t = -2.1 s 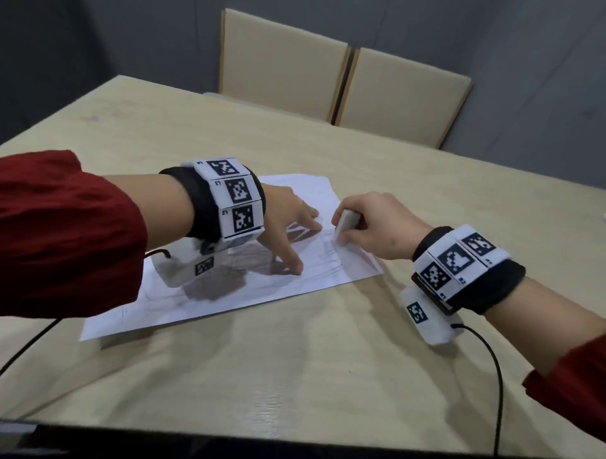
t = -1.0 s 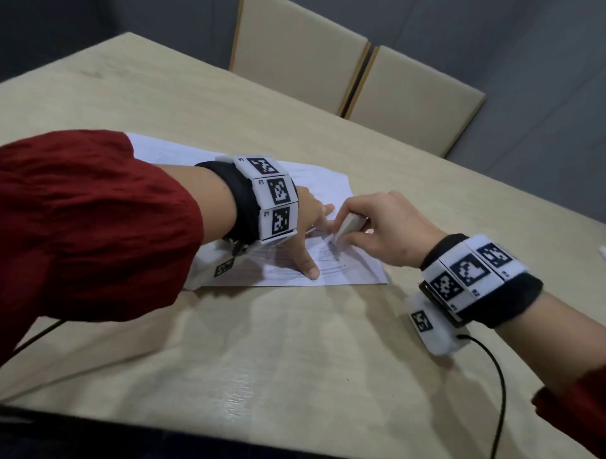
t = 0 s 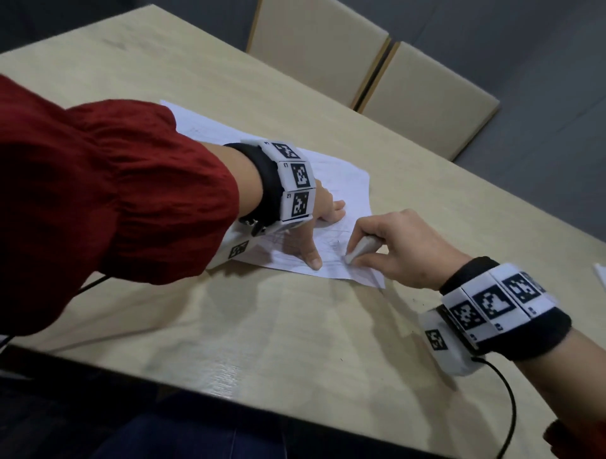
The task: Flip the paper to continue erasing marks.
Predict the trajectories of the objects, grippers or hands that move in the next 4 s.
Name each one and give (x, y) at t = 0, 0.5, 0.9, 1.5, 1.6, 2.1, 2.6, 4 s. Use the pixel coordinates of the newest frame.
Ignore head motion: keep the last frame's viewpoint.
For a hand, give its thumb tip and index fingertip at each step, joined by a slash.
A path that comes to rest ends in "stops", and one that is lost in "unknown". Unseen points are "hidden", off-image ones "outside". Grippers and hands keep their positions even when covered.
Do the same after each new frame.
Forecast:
white paper sheet with pencil marks: (260, 194) (265, 195) (265, 195) (265, 195) (264, 194) (264, 193) (264, 195) (229, 233)
white eraser: (363, 248) (361, 220) (358, 217) (361, 244) (362, 216) (370, 238) (390, 284) (373, 293)
left hand: (319, 263)/(346, 205) (316, 263)/(343, 197) (316, 265)/(341, 195) (318, 263)/(345, 197) (318, 262)/(343, 197) (315, 266)/(344, 200) (315, 267)/(346, 201) (333, 313)/(350, 253)
right hand: (357, 261)/(351, 255) (354, 232)/(351, 223) (344, 227)/(349, 218) (345, 251)/(350, 243) (345, 226)/(353, 218) (354, 249)/(357, 240) (379, 302)/(377, 292) (367, 297)/(371, 299)

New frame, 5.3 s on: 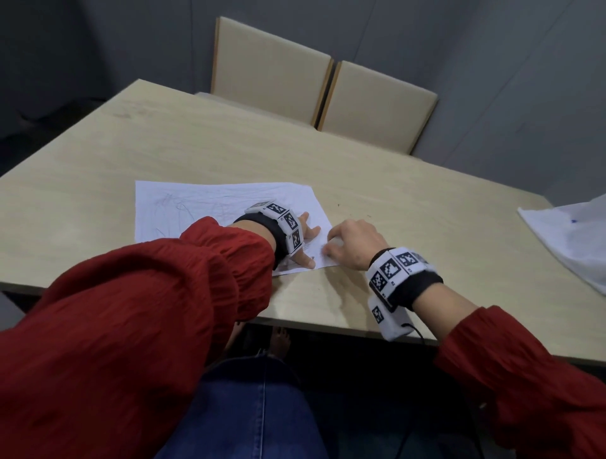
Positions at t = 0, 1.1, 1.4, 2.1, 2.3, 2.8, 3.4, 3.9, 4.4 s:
white paper sheet with pencil marks: (229, 225) (231, 227) (234, 225) (272, 232) stops
white eraser: (332, 245) (336, 243) (352, 261) (359, 223) (350, 217) (336, 201) (346, 214) (334, 213) (342, 218)
left hand: (311, 268)/(318, 225) (308, 267)/(317, 226) (315, 262)/(297, 230) (312, 244)/(319, 213) (321, 240)/(310, 209) (324, 247)/(325, 204) (321, 253)/(325, 205) stops
right hand: (327, 250)/(327, 251) (327, 248)/(334, 247) (341, 265)/(344, 263) (356, 232)/(354, 226) (346, 225)/(344, 218) (334, 208)/(333, 202) (343, 220)/(337, 215) (329, 219)/(325, 212) (336, 223)/(333, 217)

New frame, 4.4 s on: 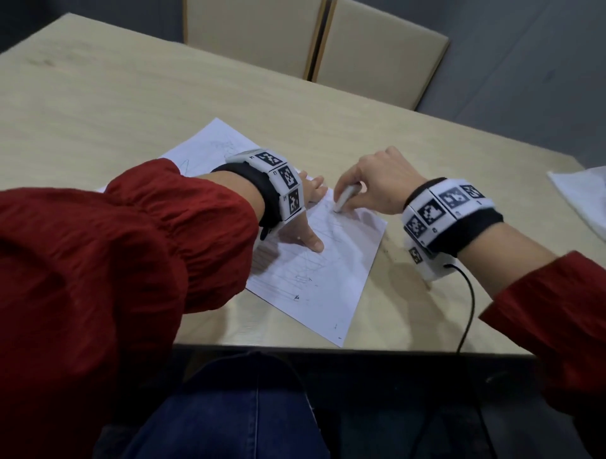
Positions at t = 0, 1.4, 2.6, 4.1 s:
white paper sheet with pencil marks: (254, 220) (253, 216) (251, 214) (387, 8)
white eraser: (347, 196) (356, 197) (394, 223) (457, 127)
left hand: (320, 247)/(326, 182) (320, 246)/(325, 181) (316, 246)/(326, 183) outside
right hand: (338, 203)/(335, 194) (346, 208)/(346, 194) (386, 236)/(383, 223) (449, 129)/(453, 118)

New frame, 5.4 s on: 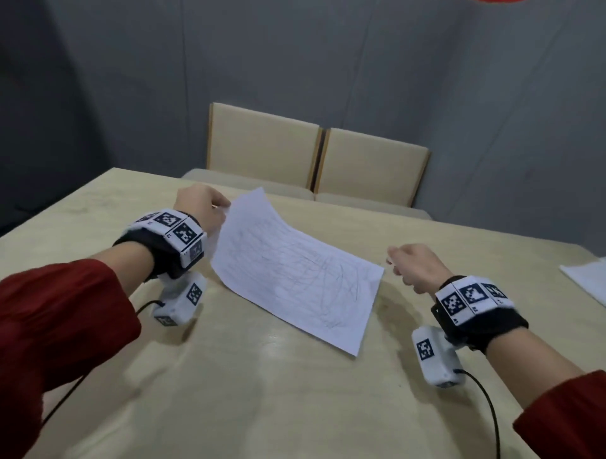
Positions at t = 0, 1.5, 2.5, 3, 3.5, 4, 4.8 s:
white paper sheet with pencil marks: (295, 273) (268, 272) (262, 276) stops
white eraser: (390, 260) (364, 278) (367, 271) stops
left hand: (220, 209)/(226, 205) (341, 329)/(355, 277) (347, 333)/(350, 270) (357, 317)/(344, 276) (342, 274)/(340, 267) (351, 317)/(345, 271) (346, 330)/(351, 269)
right hand: (390, 247)/(392, 268) (361, 276)/(362, 280) (358, 281)/(359, 275) (359, 278)/(356, 277) (361, 274)/(360, 274) (356, 282)/(358, 279) (357, 278)/(360, 276)

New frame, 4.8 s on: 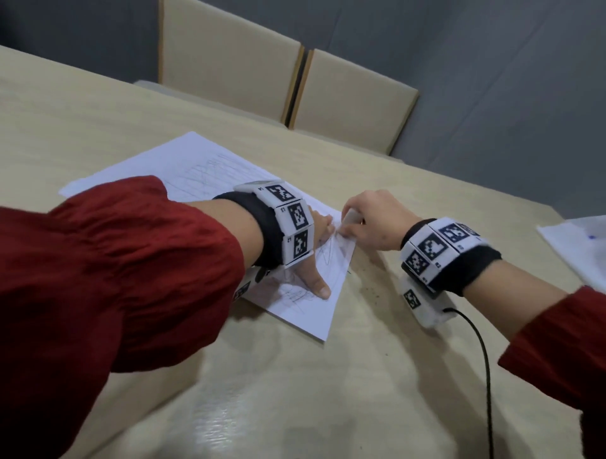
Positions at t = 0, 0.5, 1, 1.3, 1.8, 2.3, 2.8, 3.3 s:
white paper sheet with pencil marks: (220, 218) (222, 218) (220, 218) (221, 218) (223, 218) (222, 218) (205, 254) (191, 265)
white eraser: (349, 221) (354, 214) (360, 212) (359, 215) (343, 213) (357, 204) (360, 229) (352, 239)
left hand: (327, 289)/(336, 217) (327, 288)/(333, 218) (325, 294)/(333, 218) (326, 290)/(331, 220) (333, 287)/(332, 218) (326, 288)/(334, 218) (354, 257)/(317, 245) (321, 307)/(320, 231)
right hand: (343, 227)/(346, 225) (356, 222)/(356, 222) (360, 218)/(359, 219) (359, 219)/(355, 220) (339, 220)/(339, 219) (362, 212)/(357, 213) (342, 245)/(350, 234) (363, 252)/(357, 244)

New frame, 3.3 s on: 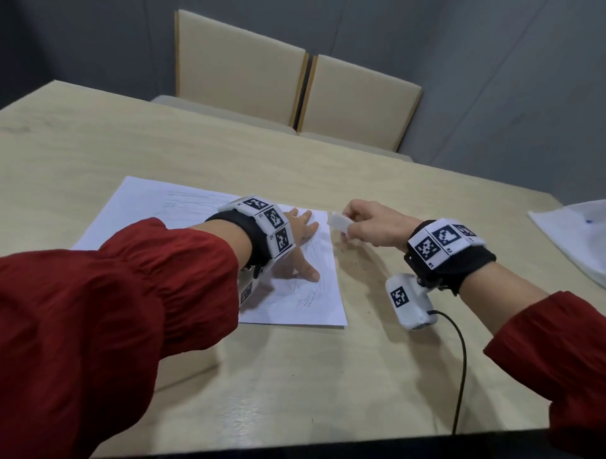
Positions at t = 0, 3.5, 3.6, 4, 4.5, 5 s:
white eraser: (341, 222) (325, 231) (326, 230) (332, 254) (329, 249) (329, 238)
right hand: (351, 233)/(345, 226) (324, 235)/(325, 237) (323, 237)/(325, 237) (332, 259)/(345, 265) (327, 255)/(330, 257) (327, 247)/(330, 249)

